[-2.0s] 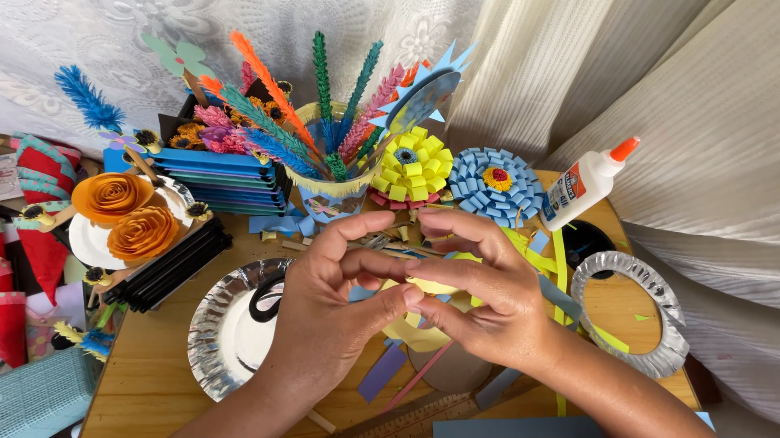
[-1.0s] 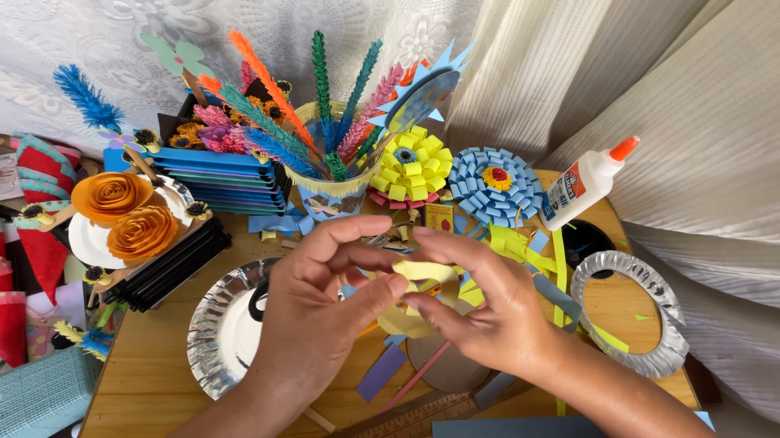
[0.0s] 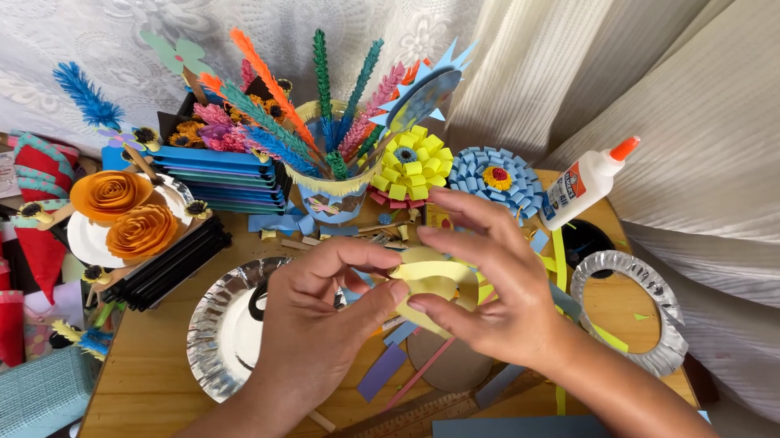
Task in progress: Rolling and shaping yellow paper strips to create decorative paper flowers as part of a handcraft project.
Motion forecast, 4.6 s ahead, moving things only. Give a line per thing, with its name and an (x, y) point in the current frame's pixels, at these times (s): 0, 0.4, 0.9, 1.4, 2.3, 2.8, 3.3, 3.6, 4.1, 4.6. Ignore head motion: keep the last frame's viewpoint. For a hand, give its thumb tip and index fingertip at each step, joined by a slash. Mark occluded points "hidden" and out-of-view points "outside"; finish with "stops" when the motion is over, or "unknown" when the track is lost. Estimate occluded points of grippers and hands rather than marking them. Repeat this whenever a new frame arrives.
yellow paper spiral strip: (429, 285) (424, 292) (417, 290) (431, 298) (430, 296) (413, 289) (426, 297) (429, 305) (418, 312) (429, 308)
left hand: (403, 283)/(399, 263) (416, 296)/(402, 278) (414, 301)/(400, 265) (415, 299)/(395, 252) (412, 294)/(408, 280) (407, 310)/(396, 259) (422, 307)/(405, 248) (420, 308)/(398, 248) (423, 310)/(397, 255) (421, 307)/(405, 251)
right hand: (410, 300)/(425, 234) (413, 297)/(406, 273) (408, 301)/(407, 287) (407, 308)/(416, 260) (416, 300)/(419, 269) (405, 306)/(399, 295) (419, 309)/(414, 290) (419, 310)/(411, 288) (411, 306)/(405, 291) (416, 313)/(411, 288)

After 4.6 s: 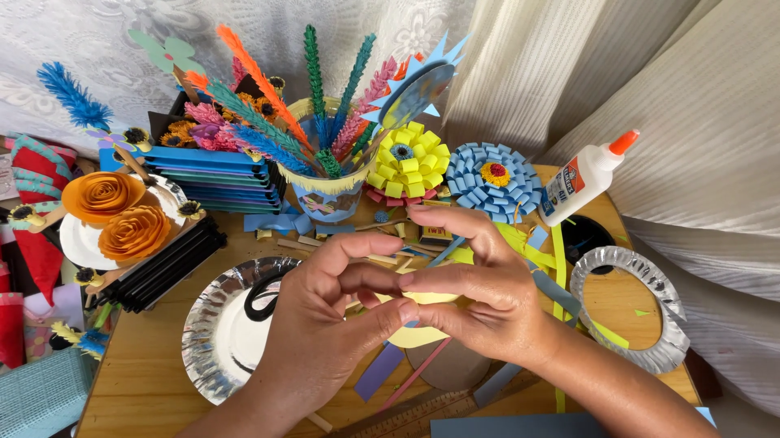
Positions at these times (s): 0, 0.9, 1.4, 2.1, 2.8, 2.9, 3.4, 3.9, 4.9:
yellow paper spiral strip: (423, 307) (412, 302) (414, 318) (416, 313) (414, 312) (414, 312) (393, 335) (411, 323) (416, 329)
left hand: (414, 306)/(398, 249) (408, 303)/(401, 239) (410, 316)/(398, 247) (413, 310)/(396, 237) (413, 309)/(409, 241) (414, 310)/(405, 239) (417, 310)/(392, 245) (406, 304)/(405, 233) (416, 307)/(399, 238)

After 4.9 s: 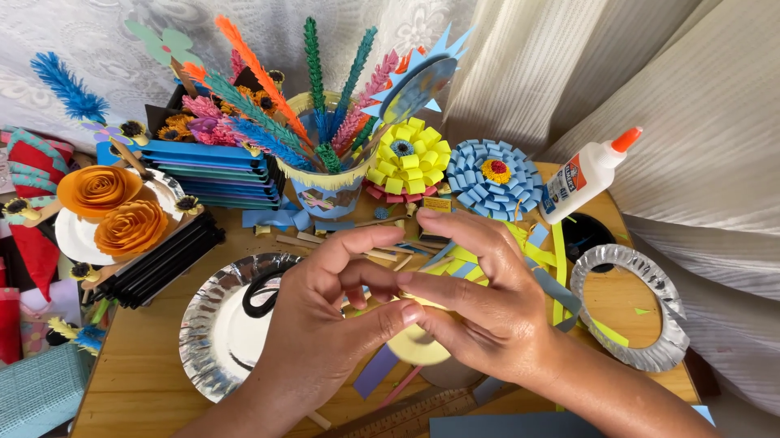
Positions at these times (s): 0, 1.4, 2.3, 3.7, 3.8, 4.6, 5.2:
yellow paper spiral strip: (417, 326) (406, 318) (396, 306) (414, 290) (415, 296) (409, 307) (407, 297)
left hand: (417, 304)/(401, 235) (417, 308)/(389, 221) (419, 306)/(389, 229) (405, 294)/(396, 266) (406, 294)/(400, 274) (405, 295)/(397, 257) (399, 290)/(390, 256)
right hand: (412, 307)/(400, 283) (414, 307)/(402, 288) (410, 311)/(396, 290) (409, 298)/(407, 268) (411, 294)/(408, 268) (406, 298)/(397, 289) (407, 301)/(406, 257)

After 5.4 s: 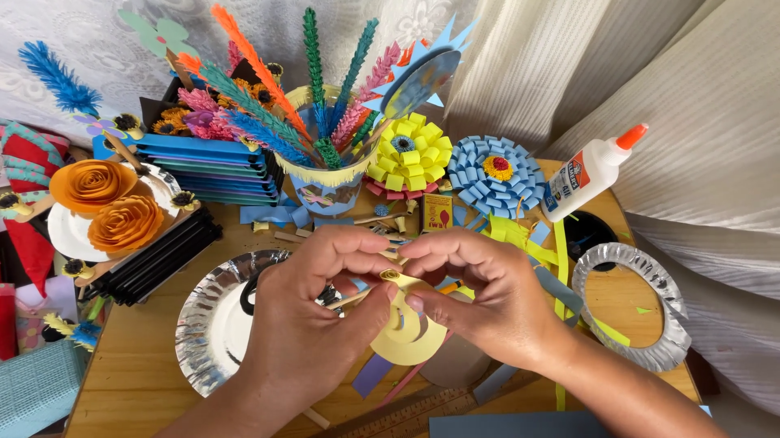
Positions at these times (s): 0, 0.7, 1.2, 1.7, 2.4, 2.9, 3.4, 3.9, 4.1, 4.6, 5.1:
yellow paper spiral strip: (406, 314) (408, 301) (411, 304) (406, 305) (403, 310) (389, 301) (391, 298) (392, 298) (391, 295) (398, 299) (406, 316)
left hand: (391, 289)/(388, 246) (400, 285)/(395, 274) (413, 302)/(405, 270) (400, 290)/(397, 280) (410, 300)/(409, 257) (405, 292)/(395, 255) (411, 300)/(402, 255) (405, 301)/(404, 252) (406, 299)/(399, 257) (406, 295)/(405, 285) (410, 308)/(389, 305)
right hand: (408, 299)/(401, 255) (412, 291)/(404, 269) (422, 284)/(408, 264) (404, 296)/(405, 276) (416, 316)/(416, 288) (413, 293)/(406, 273) (407, 306)/(407, 277) (414, 303)/(410, 276) (405, 303)/(410, 275) (411, 303)/(415, 270) (409, 320)/(409, 285)

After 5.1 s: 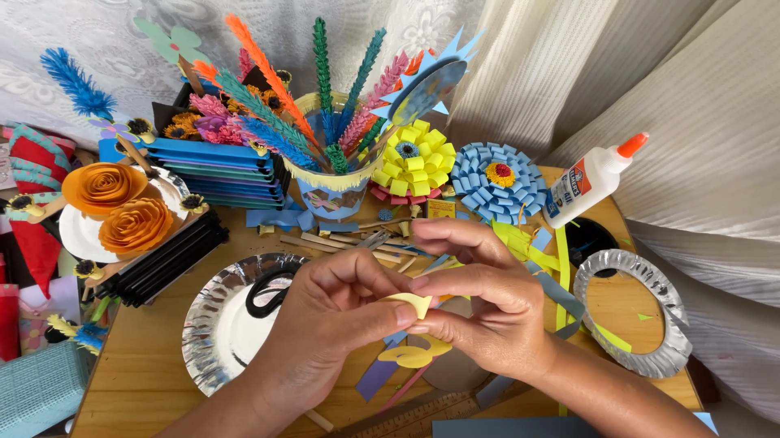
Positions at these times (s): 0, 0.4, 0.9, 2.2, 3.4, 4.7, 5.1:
yellow paper spiral strip: (412, 319) (399, 312) (414, 316) (402, 310) (414, 322) (417, 296) (404, 314)
left hand: (416, 311)/(395, 308) (408, 302)/(396, 313) (414, 304)/(397, 305) (418, 299)/(405, 306) (410, 285)/(401, 290) (416, 292)/(419, 284) (434, 327)/(435, 284)
right hand: (415, 323)/(416, 288) (420, 310)/(420, 282) (416, 315)/(413, 283) (422, 305)/(414, 287) (410, 303)/(403, 290) (418, 294)/(427, 267) (430, 315)/(431, 296)

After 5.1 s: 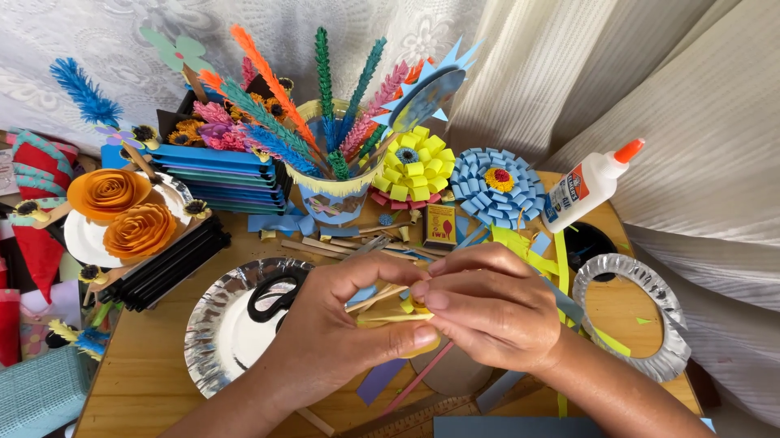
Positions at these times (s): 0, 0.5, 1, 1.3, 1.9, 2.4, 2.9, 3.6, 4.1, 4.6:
yellow paper spiral strip: (405, 316) (421, 308) (415, 311) (400, 309) (414, 306) (409, 295) (403, 296) (408, 307) (404, 303) (401, 306)
left hand: (434, 329)/(435, 287) (422, 307)/(411, 305) (426, 317)/(430, 295) (424, 314)/(419, 302) (425, 311)/(426, 287) (404, 294)/(414, 271) (393, 293)/(397, 289) (426, 315)/(419, 295) (422, 303)/(415, 296) (403, 291)/(401, 301)
right hand: (430, 318)/(431, 299) (430, 308)/(436, 289) (417, 323)/(433, 299) (424, 318)/(416, 298) (425, 310)/(424, 290) (446, 295)/(415, 242) (426, 302)/(420, 278) (436, 301)/(432, 291) (428, 291)/(423, 287) (421, 291)/(409, 287)

